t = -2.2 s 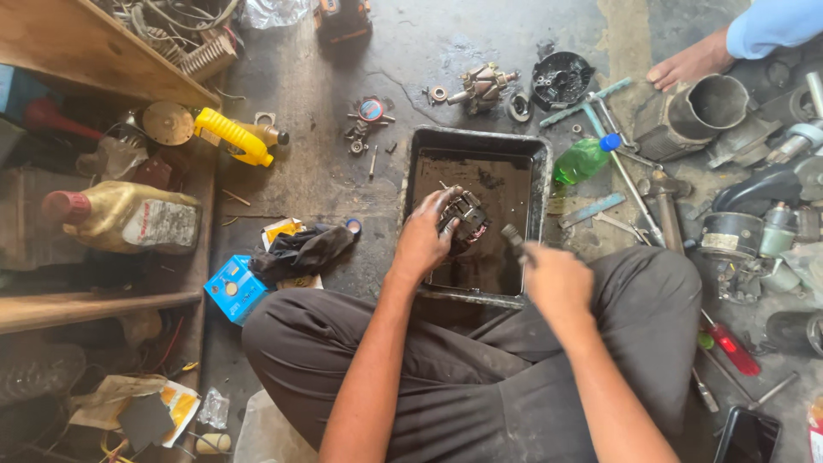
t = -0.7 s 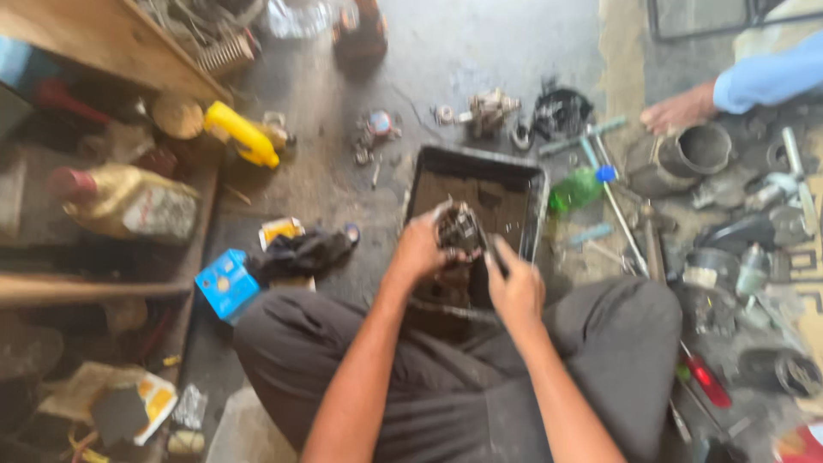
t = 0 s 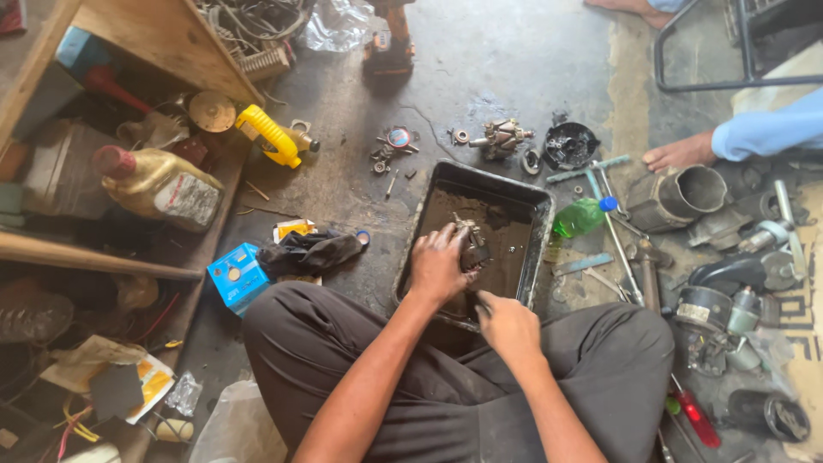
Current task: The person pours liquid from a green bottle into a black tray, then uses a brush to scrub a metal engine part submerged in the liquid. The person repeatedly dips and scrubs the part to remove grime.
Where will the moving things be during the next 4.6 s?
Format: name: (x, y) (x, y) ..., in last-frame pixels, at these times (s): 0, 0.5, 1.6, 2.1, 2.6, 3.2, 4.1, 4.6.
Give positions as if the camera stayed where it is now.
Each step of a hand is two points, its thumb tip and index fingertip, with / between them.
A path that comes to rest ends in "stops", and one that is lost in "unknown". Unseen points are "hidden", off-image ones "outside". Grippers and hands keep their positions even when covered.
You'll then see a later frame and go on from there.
metal alternator housing: (468, 247) (478, 247) (485, 246) (481, 239) (480, 245) (474, 242) (478, 242) (481, 246)
small black-handled brush: (478, 300) (501, 249) (511, 265) (505, 265) (518, 282) (496, 253) (499, 250) (503, 269)
left hand: (478, 274)/(466, 223) (479, 279)/(474, 225) (482, 278)/(477, 222) (484, 271)/(477, 218) (485, 281)/(469, 216) (488, 273)/(476, 216) (489, 281)/(480, 220) (485, 278)/(482, 213)
right hand: (486, 304)/(486, 291) (500, 265)/(504, 251) (506, 273)/(511, 256) (508, 268)/(515, 250) (512, 304)/(514, 291) (494, 271)/(498, 254) (499, 274)/(504, 258) (504, 268)/(511, 251)

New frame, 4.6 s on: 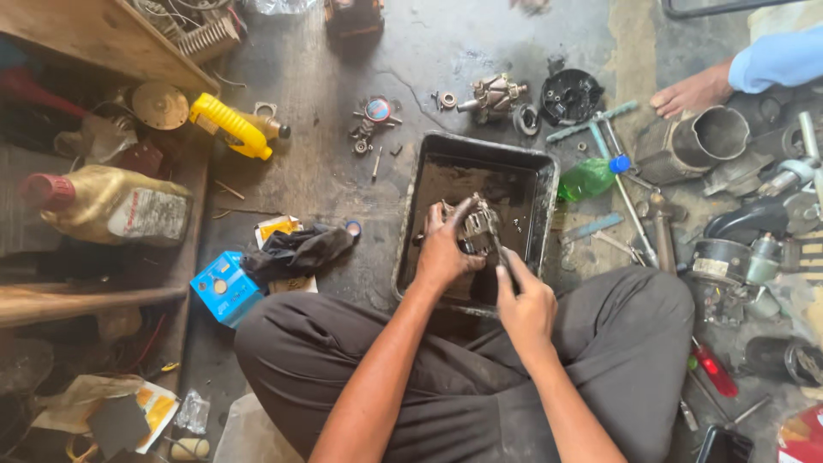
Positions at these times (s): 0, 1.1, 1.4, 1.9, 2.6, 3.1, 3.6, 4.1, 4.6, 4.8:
metal alternator housing: (475, 228) (480, 228) (477, 220) (479, 224) (501, 214) (499, 219) (492, 222) (487, 219) stops
small black-handled brush: (500, 252) (511, 238) (495, 253) (537, 241) (496, 287) (565, 258) (507, 269) (517, 242) (510, 250) (526, 242)
left hand: (481, 261)/(472, 192) (480, 265)/(476, 198) (486, 258)/(474, 192) (484, 262)/(471, 193) (502, 248)/(485, 196) (499, 255)/(483, 185) (496, 254)/(487, 189) (488, 254)/(484, 191) (484, 253)/(478, 186) (480, 264)/(473, 190)
right hand: (501, 251)/(507, 231) (511, 256)/(516, 240) (499, 267)/(504, 247) (530, 263)/(538, 247) (492, 293)/(491, 286) (546, 273)/(554, 252) (505, 268)/(512, 244) (513, 265)/(522, 241) (508, 260)/(516, 236) (523, 259)/(532, 240)

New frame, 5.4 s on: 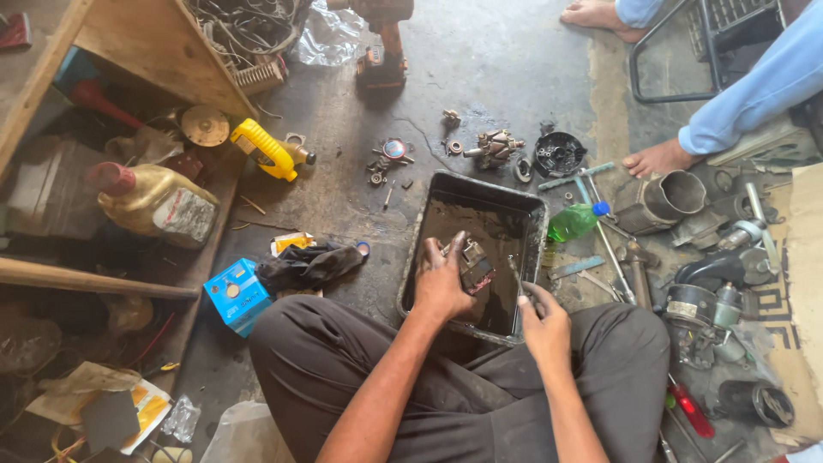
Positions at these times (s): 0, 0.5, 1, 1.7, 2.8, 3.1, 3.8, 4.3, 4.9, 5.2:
small black-handled brush: (521, 282) (492, 293) (494, 287) (514, 282) (502, 266) (489, 307) (480, 267) (480, 263) (504, 289) (479, 307)
left hand: (473, 302)/(459, 231) (483, 294)/(460, 234) (478, 293)/(458, 230) (484, 285)/(461, 226) (478, 291)/(470, 231) (445, 288)/(449, 219) (477, 281)/(461, 226) stops
right hand: (513, 300)/(517, 284) (490, 293)/(493, 275) (500, 306)/(505, 286) (515, 299)/(520, 285) (512, 280)/(514, 265) (498, 314)/(498, 302) (481, 279)/(487, 260) (483, 286)/(490, 269) (501, 301)/(503, 293) (472, 312)/(473, 306)

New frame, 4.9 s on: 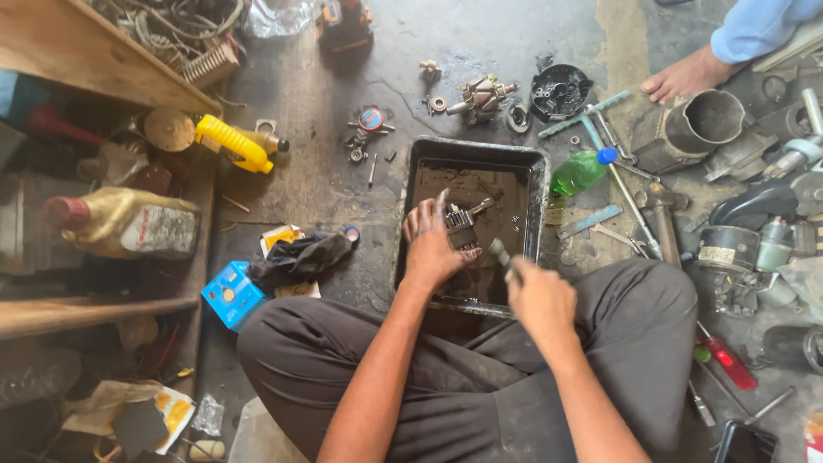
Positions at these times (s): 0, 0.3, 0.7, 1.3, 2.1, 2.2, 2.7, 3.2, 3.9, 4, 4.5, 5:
metal alternator housing: (459, 229) (462, 230) (464, 232) (469, 229) (468, 231) (467, 227) (457, 207) (469, 219) (471, 219) (471, 218) (471, 217) (477, 221)
small black-handled brush: (505, 260) (481, 281) (485, 244) (498, 228) (508, 263) (502, 264) (484, 266) (503, 246) (494, 229) (490, 240) (494, 230) (496, 235)
left hand: (476, 256)/(444, 191) (475, 256)/(454, 196) (479, 254)/(459, 205) (479, 256)/(459, 207) (473, 251)/(463, 209) (472, 244)/(464, 207) (458, 211)/(449, 176) (472, 243)/(462, 188) (475, 243)/(466, 191) (475, 242)/(466, 191) (473, 246)/(468, 196) (476, 250)/(469, 195)
right hand: (503, 274)/(505, 264) (473, 288)/(475, 280) (497, 250)/(500, 236) (495, 241)/(500, 229) (515, 273)/(520, 267) (508, 275)/(511, 268) (488, 275)/(489, 269) (510, 258)/(512, 245) (495, 243)/(496, 229) stops

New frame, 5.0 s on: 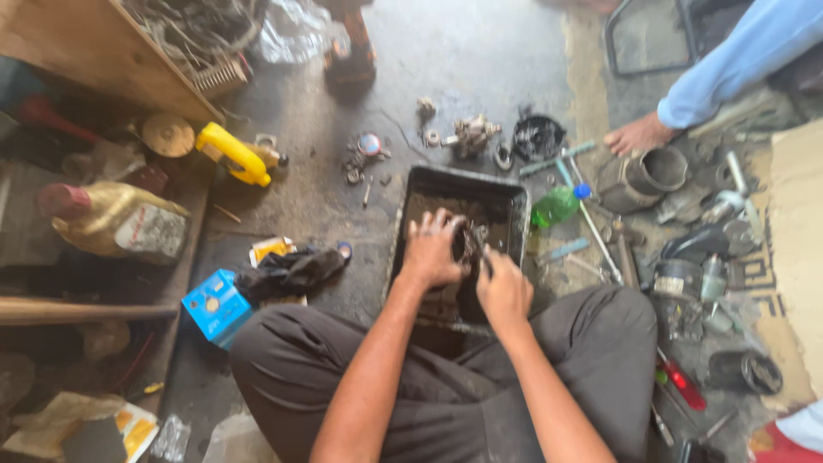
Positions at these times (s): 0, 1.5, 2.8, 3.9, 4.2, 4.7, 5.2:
small black-handled brush: (482, 256) (491, 261) (483, 276) (480, 250) (476, 253) (507, 248) (471, 290)
left hand: (463, 269)/(460, 218) (468, 269)/(462, 221) (470, 251)/(451, 206) (475, 258)/(465, 231) (474, 256)/(464, 228) (470, 260)/(459, 236) (462, 235)/(446, 236)
right hand: (484, 266)/(485, 252) (489, 271)/(492, 257) (493, 290)/(494, 280) (491, 266)/(492, 251) (486, 270)/(487, 258) (508, 268)/(514, 259) (479, 299)/(482, 291)

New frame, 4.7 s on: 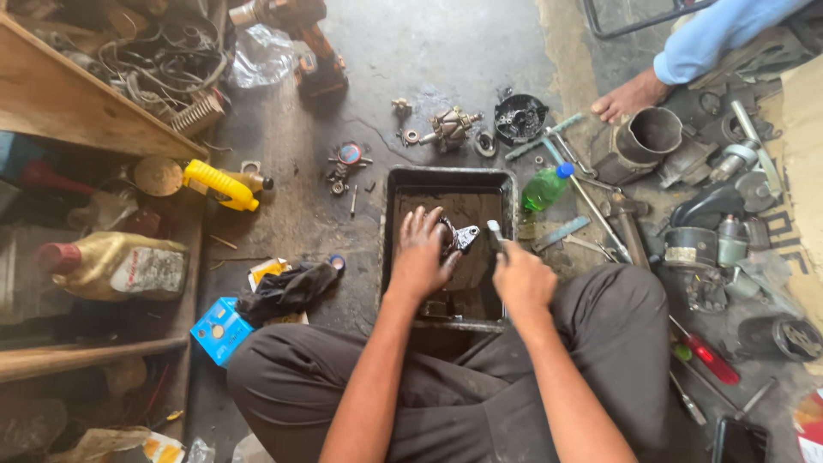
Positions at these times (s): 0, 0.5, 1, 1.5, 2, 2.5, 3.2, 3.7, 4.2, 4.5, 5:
metal alternator housing: (451, 240) (452, 255) (453, 258) (448, 253) (452, 250) (447, 253) (453, 237) (455, 236) (449, 232) (448, 226) (454, 237)
small black-handled brush: (499, 239) (468, 286) (492, 236) (472, 270) (467, 265) (463, 253) (495, 263) (490, 266) (480, 269) (496, 250) (479, 254)
left hand: (461, 257)/(446, 234) (449, 232)/(435, 234) (435, 214)/(426, 222) (434, 210)/(432, 223) (436, 212)/(431, 232) (430, 212)/(430, 228) (474, 255)/(437, 210) (459, 239)/(426, 213) (449, 225)/(423, 203) (461, 259)/(424, 203) (453, 263)/(434, 207)
right hand: (502, 260)/(508, 250) (476, 295)/(479, 286) (488, 254)/(492, 244) (471, 270)/(473, 255) (467, 268)/(469, 259) (467, 267)/(468, 251) (500, 278)/(503, 264) (491, 282)/(495, 268) (485, 288)/(483, 273) (498, 273)/(500, 255) (477, 258)/(479, 239)

